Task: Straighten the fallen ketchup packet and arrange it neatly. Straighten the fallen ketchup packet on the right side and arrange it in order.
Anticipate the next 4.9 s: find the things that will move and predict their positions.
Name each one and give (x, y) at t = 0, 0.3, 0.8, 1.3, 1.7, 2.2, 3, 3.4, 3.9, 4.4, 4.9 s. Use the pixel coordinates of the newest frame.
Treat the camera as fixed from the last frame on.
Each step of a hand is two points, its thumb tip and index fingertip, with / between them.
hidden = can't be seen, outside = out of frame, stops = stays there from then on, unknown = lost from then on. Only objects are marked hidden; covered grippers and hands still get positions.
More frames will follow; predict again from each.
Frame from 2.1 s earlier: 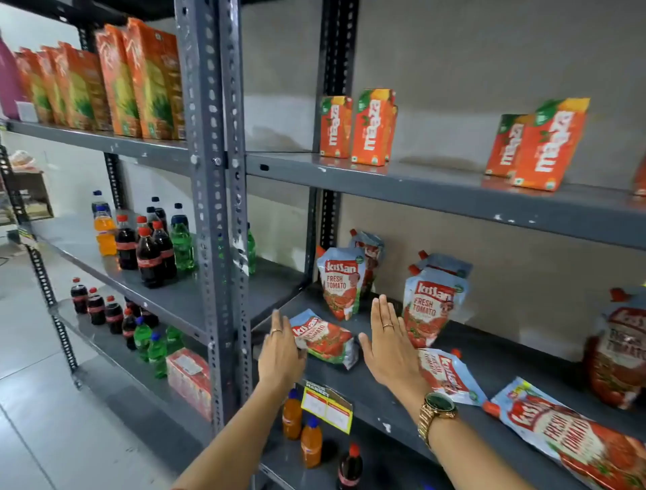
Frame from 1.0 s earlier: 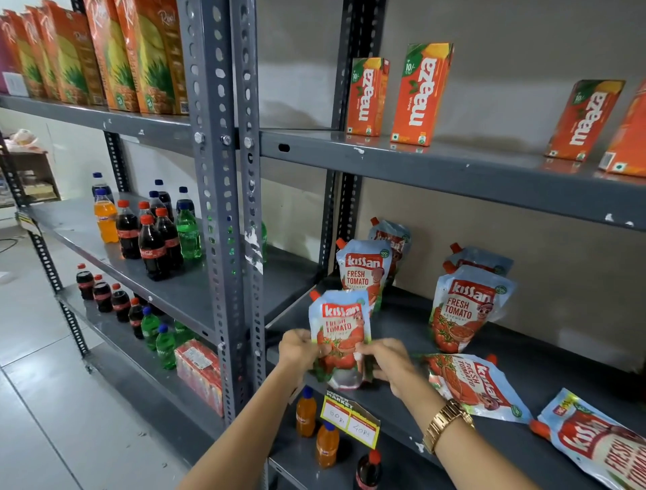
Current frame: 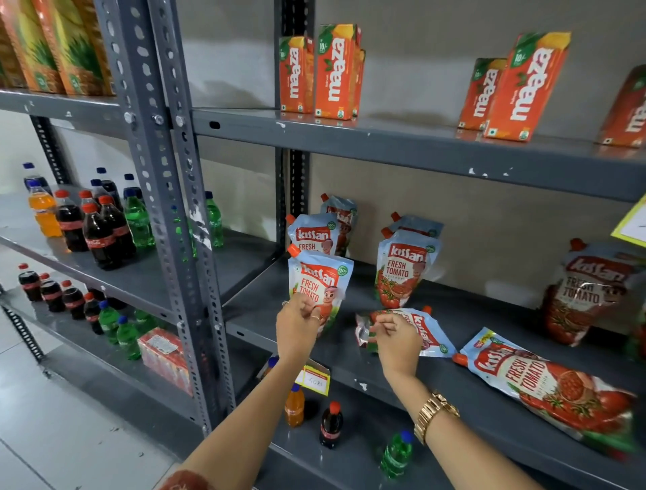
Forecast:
large Kissan ketchup pouch: (547, 389) (547, 389) (547, 389) (547, 389) (547, 389) (547, 389) (503, 381) (504, 388) (506, 354) (507, 359) (523, 361)
left hand: (322, 308)/(318, 307) (362, 320)/(362, 308) (379, 323)/(371, 339) (401, 354)/(397, 348) (393, 361)/(389, 338) (415, 351)/(407, 342) (546, 405)/(523, 399) (537, 413)/(529, 413) (527, 398)/(521, 366) (509, 386)/(518, 366) (531, 356)/(523, 337)
right hand: (379, 326)/(376, 321) (393, 345)/(393, 342) (409, 353)/(414, 355) (425, 361)/(430, 355) (429, 358)/(438, 345) (507, 375)/(501, 357) (614, 402)/(625, 424) (606, 423)/(607, 431) (607, 391)/(595, 359) (583, 393)/(568, 362) (542, 427)/(545, 383)

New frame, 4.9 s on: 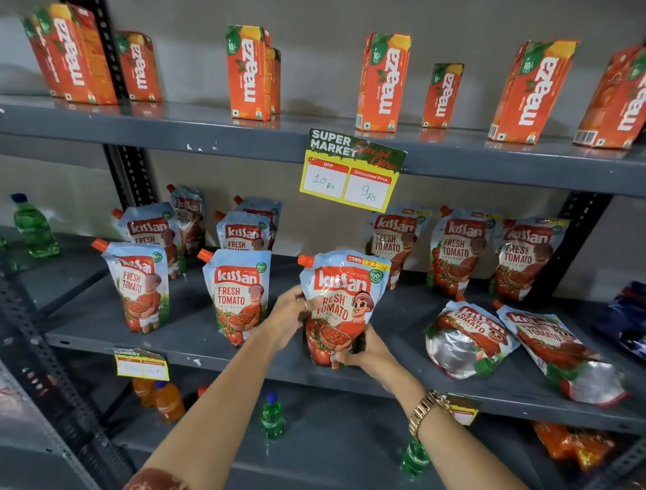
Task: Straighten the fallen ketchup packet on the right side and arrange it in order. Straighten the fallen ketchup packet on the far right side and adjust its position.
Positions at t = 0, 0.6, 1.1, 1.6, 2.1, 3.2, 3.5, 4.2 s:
large Kissan ketchup pouch: (467, 339) (467, 339) (467, 339) (467, 339) (472, 340) (458, 308) (450, 303) (471, 305)
left hand: (322, 301)/(323, 288) (328, 318)/(321, 306) (342, 339)/(327, 320) (362, 323)/(355, 335) (457, 323)/(432, 323) (422, 308)/(423, 302) (426, 317)/(417, 311) (476, 323)/(473, 334)
right hand: (332, 355)/(345, 321) (353, 355)/(354, 344) (369, 343)/(371, 337) (496, 347)/(498, 348) (496, 345)/(493, 357) (481, 311)/(480, 310) (481, 316)/(464, 317) (560, 310)/(547, 308)

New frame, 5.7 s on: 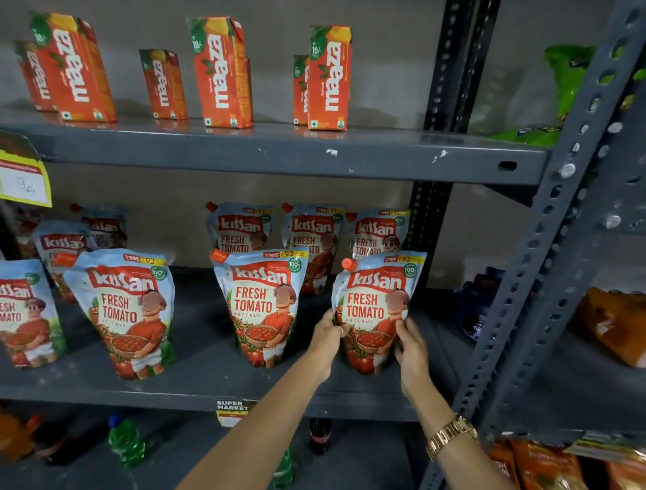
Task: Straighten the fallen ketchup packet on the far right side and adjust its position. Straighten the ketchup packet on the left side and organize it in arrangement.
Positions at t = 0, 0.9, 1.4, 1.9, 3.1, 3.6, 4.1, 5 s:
large Kissan ketchup pouch: (123, 312) (123, 312) (123, 312) (123, 312) (141, 309) (177, 315) (198, 320) (198, 320)
large Kissan ketchup pouch: (260, 305) (260, 305) (260, 305) (267, 310) (297, 322) stops
large Kissan ketchup pouch: (372, 310) (388, 319) (393, 325) stops
left hand: (347, 330)/(348, 312) (361, 344)/(359, 342) (250, 340)/(249, 341) (249, 341)/(250, 330) (115, 342)/(116, 331) (147, 353)/(156, 336) (121, 350)/(134, 341) outside/(0, 326)
right hand: (394, 323)/(391, 311) (408, 348)/(408, 344) (320, 357)/(323, 347) (291, 366)/(299, 334) (167, 372)/(187, 338) (196, 360)/(206, 346) (183, 356)/(187, 356) (41, 368)/(71, 332)

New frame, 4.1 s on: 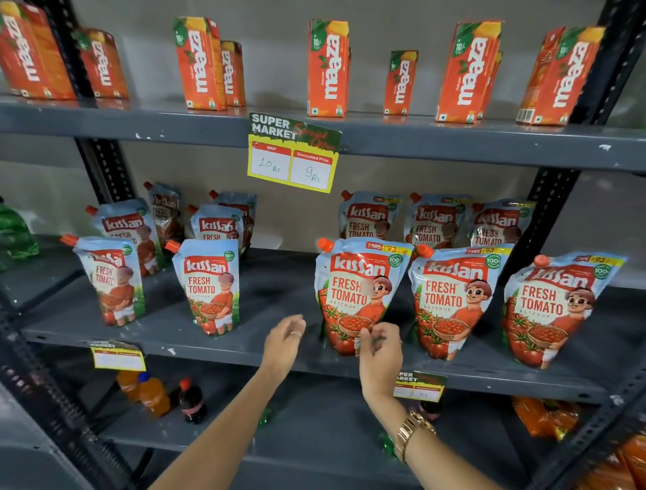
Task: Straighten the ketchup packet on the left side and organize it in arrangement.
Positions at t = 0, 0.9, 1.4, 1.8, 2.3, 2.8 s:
small Kissan ketchup pouch: (110, 279) (110, 279) (110, 279) (110, 279) (123, 280) (108, 278)
small Kissan ketchup pouch: (208, 285) (213, 286) (192, 286) stops
left hand: (302, 322)/(303, 315) (194, 309)/(186, 297) (172, 308)/(172, 300) (115, 302)/(118, 300) (93, 297)/(93, 288) (80, 298)/(83, 285)
right hand: (365, 329)/(370, 330) (228, 334)/(240, 305) (211, 335)/(217, 307) (179, 317)/(175, 310) (130, 322)/(148, 297) (114, 319)/(127, 292)

